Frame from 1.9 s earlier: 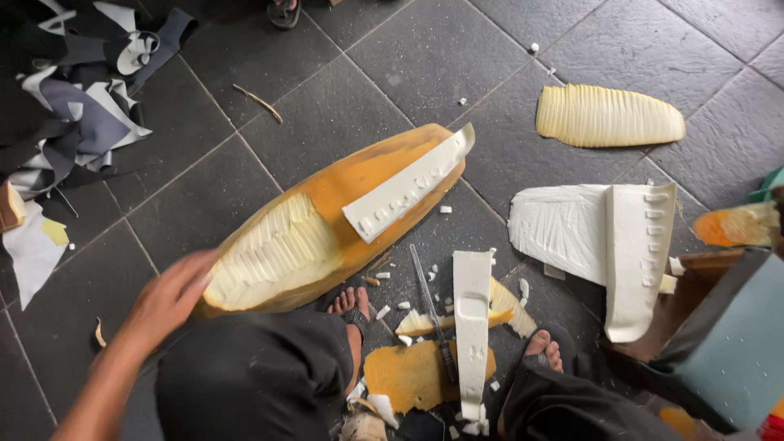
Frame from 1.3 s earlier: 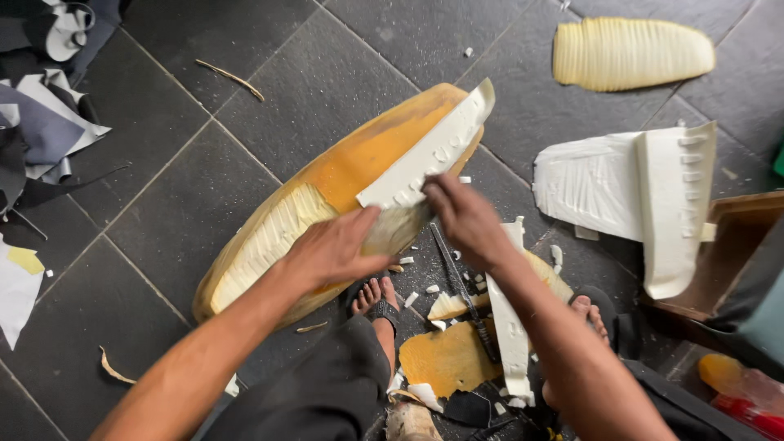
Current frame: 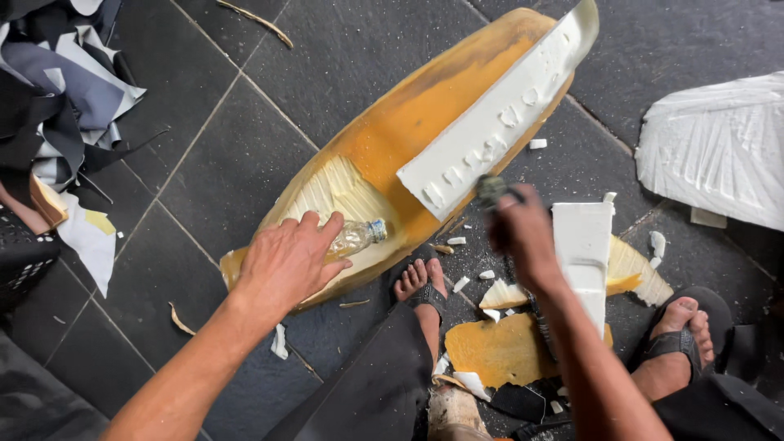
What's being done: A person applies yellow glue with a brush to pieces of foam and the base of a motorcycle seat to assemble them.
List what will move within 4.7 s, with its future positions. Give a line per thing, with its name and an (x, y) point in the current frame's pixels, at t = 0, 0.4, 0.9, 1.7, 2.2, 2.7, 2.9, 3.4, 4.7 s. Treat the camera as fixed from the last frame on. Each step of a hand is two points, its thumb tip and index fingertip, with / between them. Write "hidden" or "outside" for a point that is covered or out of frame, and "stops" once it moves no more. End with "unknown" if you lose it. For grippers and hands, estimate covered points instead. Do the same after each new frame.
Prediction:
plastic bottle of yellow glue: (312, 249) (304, 245) (325, 239) (383, 208) (387, 204) (387, 201) (375, 199) (371, 203) (330, 231)
small black glue spreader: (496, 192) (414, 226) (417, 222) (552, 60) (545, 107) (530, 84) (515, 111) (470, 154) (443, 178)
long notched white foam piece: (500, 119) (500, 119) (500, 119) (481, 124) (484, 119) (478, 99) (450, 87) (465, 105) (450, 124)
left hand: (345, 270)/(338, 229) (342, 266)/(333, 221) (373, 262)/(333, 237) (391, 176)/(421, 181) (385, 183)/(422, 184) (394, 173)/(409, 178) (399, 194)/(392, 190) (365, 174)/(402, 181) (357, 243)/(339, 221)
right hand: (490, 200)/(492, 206) (423, 240)/(408, 235) (425, 243)/(409, 227) (556, 71)/(554, 85) (556, 120)/(538, 111) (534, 113)/(533, 89) (519, 143)/(516, 118) (481, 155)/(482, 158) (466, 197)/(457, 218)

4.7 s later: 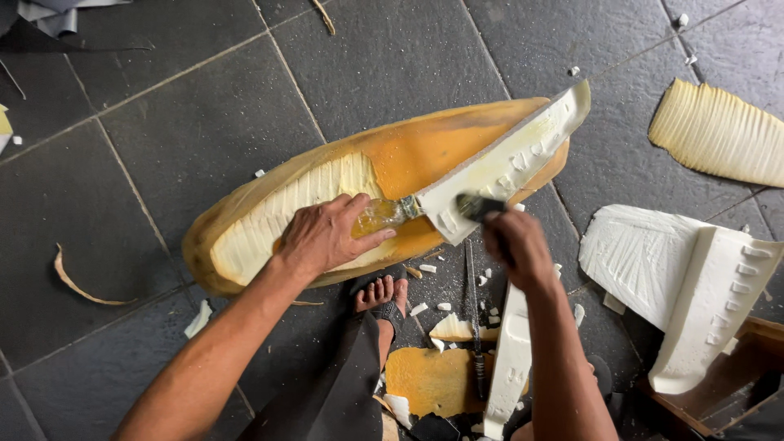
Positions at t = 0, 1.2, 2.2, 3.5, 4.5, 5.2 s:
plastic bottle of yellow glue: (361, 220) (403, 240) (346, 212) (341, 233) (282, 267) (282, 184)
small black glue spreader: (480, 207) (467, 221) (481, 200) (542, 192) (391, 247) (396, 247)
long notched white foam piece: (505, 164) (512, 174) (467, 173) (469, 197) stops
left hand: (391, 241)/(369, 213) (406, 203)/(416, 210) (373, 193)/(376, 200) (335, 198)/(351, 203) (327, 301)/(299, 263) (308, 206)/(281, 183)
right hand: (499, 230)/(480, 245) (472, 240)/(463, 233) (483, 222)/(483, 204) (537, 210)/(529, 204) (393, 261)/(381, 281) (408, 260)/(399, 259)

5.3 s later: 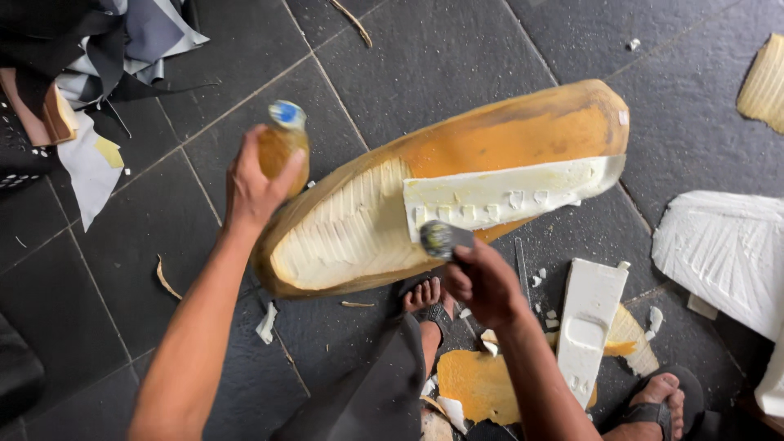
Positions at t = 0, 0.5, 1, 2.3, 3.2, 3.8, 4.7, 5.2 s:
plastic bottle of yellow glue: (283, 152) (304, 121) stops
small black glue spreader: (446, 240) (570, 225) (530, 213) (585, 175) (579, 168) (521, 228) (460, 221) (466, 240)
long notched white foam piece: (512, 196) (512, 196) (512, 196) (447, 213) (451, 212) (473, 202) (521, 165) (508, 148)
left hand: (304, 161)/(271, 134) (314, 125)/(286, 112) (376, 216)/(384, 202) (354, 240)/(353, 229) (362, 241)/(360, 236) (391, 244)/(388, 235) (444, 229)/(441, 221) (434, 215)/(432, 207)
right hand: (459, 255)/(458, 260) (586, 248)/(581, 264) (535, 231)/(532, 236) (591, 194)/(575, 192) (582, 186)/(569, 166) (521, 248)/(509, 224) (470, 240)/(459, 222) (472, 259)/(461, 250)

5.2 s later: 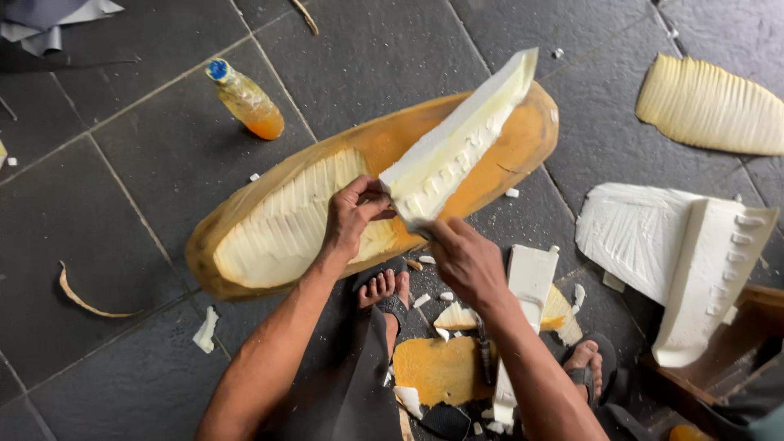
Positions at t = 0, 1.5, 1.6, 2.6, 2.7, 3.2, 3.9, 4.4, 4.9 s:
plastic bottle of yellow glue: (246, 100) (246, 100) (246, 100) (246, 100) (246, 100) (247, 94) (274, 237) (267, 236) (274, 229)
small black glue spreader: (425, 228) (613, 287) (637, 293) (752, 196) (639, 163) (448, 72) (409, 234) (406, 228) (398, 224)
long notched white foam piece: (461, 141) (186, 266) (185, 263) (171, 243) stops
long notched white foam piece: (712, 281) (712, 281) (712, 281) (663, 239) (602, 235) (450, 165) (480, 162) stops
left hand: (391, 205)/(389, 198) (227, 316)/(226, 302) (393, 282)/(384, 276) (177, 276)/(153, 269) (231, 251)/(205, 232) (258, 80)/(218, 76) (361, 260)/(334, 230) (362, 256)/(332, 226) (367, 248)/(338, 218)
right hand: (432, 246)/(421, 238) (611, 306)/(605, 300) (636, 309)/(630, 299) (724, 230)/(738, 205) (647, 206)/(639, 165) (462, 116)/(450, 84) (419, 251)/(405, 244) (413, 245)/(398, 238) (406, 243)/(390, 229)

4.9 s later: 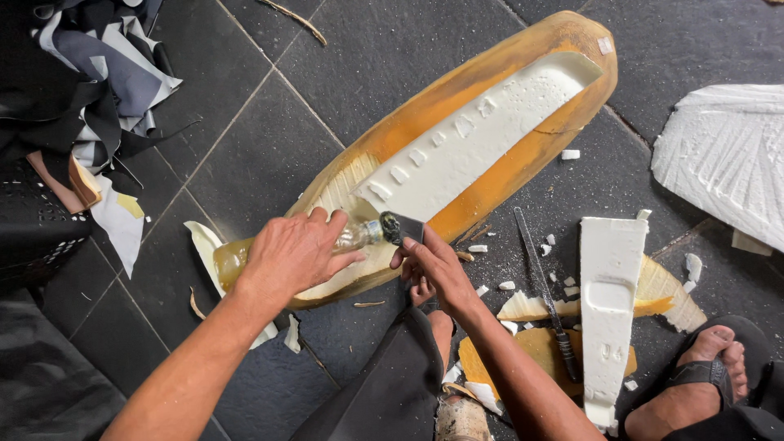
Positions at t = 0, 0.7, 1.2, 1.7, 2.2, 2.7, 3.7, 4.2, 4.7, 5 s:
plastic bottle of yellow glue: (300, 250) (396, 230) (399, 226) (403, 225) (386, 241) (387, 241) (376, 245) (343, 241) (290, 287) (311, 249)
small black glue spreader: (402, 229) (602, 86) (556, 61) (611, 64) (552, 63) (458, 195) (443, 218) (426, 204) (378, 245) (401, 248)
long notched white foam piece: (475, 145) (457, 147) (442, 136) (442, 142) (434, 146) (443, 143) (448, 153) (438, 157) stops
left hand: (363, 263)/(333, 237) (416, 204)/(416, 181) (436, 201)/(432, 168) (435, 198)/(433, 166) (408, 214)/(408, 193) (412, 219)/(407, 192) (399, 217)/(394, 201) (372, 234)/(367, 220) (341, 285)/(314, 271) (344, 252)/(324, 232)
right hand: (409, 249)/(398, 234) (602, 115)/(593, 115) (567, 81)/(559, 85) (630, 80)/(624, 87) (545, 87)/(538, 88) (476, 201)/(469, 191) (444, 233)/(440, 226) (433, 228)/(423, 229) (390, 263)/(383, 275) (421, 253)/(417, 259)

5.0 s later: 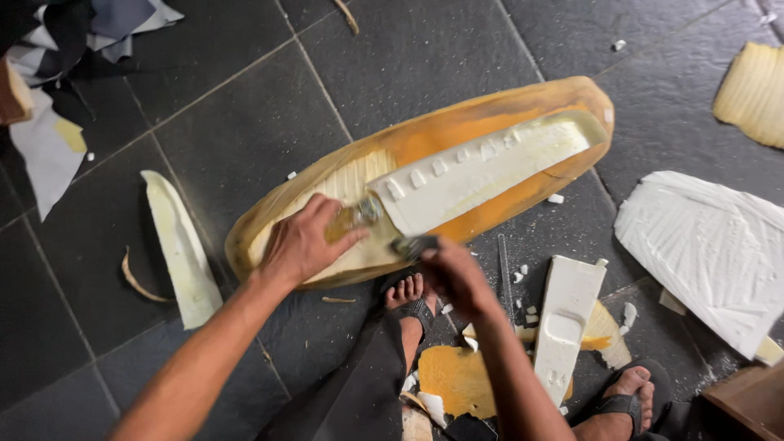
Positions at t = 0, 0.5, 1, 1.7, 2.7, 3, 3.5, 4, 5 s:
plastic bottle of yellow glue: (326, 229) (374, 225) (335, 244) (311, 261) (381, 221) (393, 223) (341, 246) (329, 276) (419, 221)
small black glue spreader: (415, 247) (481, 193) (457, 233) (411, 259) (593, 196) (584, 158) (479, 236) (420, 260) (614, 268)
long notched white foam piece: (483, 172) (497, 170) (511, 171) (511, 171) (513, 180) (519, 147) (527, 148) stops
left hand: (360, 239)/(337, 216) (379, 192)/(392, 193) (372, 253)/(353, 232) (379, 268)/(343, 251) (380, 188)/(397, 191) (391, 190)/(409, 190) (382, 248)/(360, 238) (390, 289)/(356, 265) (449, 202)/(441, 202)
right hand: (435, 256)/(428, 261) (486, 214)/(472, 213) (463, 254)/(457, 266) (421, 270)/(415, 275) (574, 216)/(583, 202) (571, 182)/(579, 164) (480, 255)/(466, 259) (430, 278)/(419, 289) (605, 284)/(626, 288)

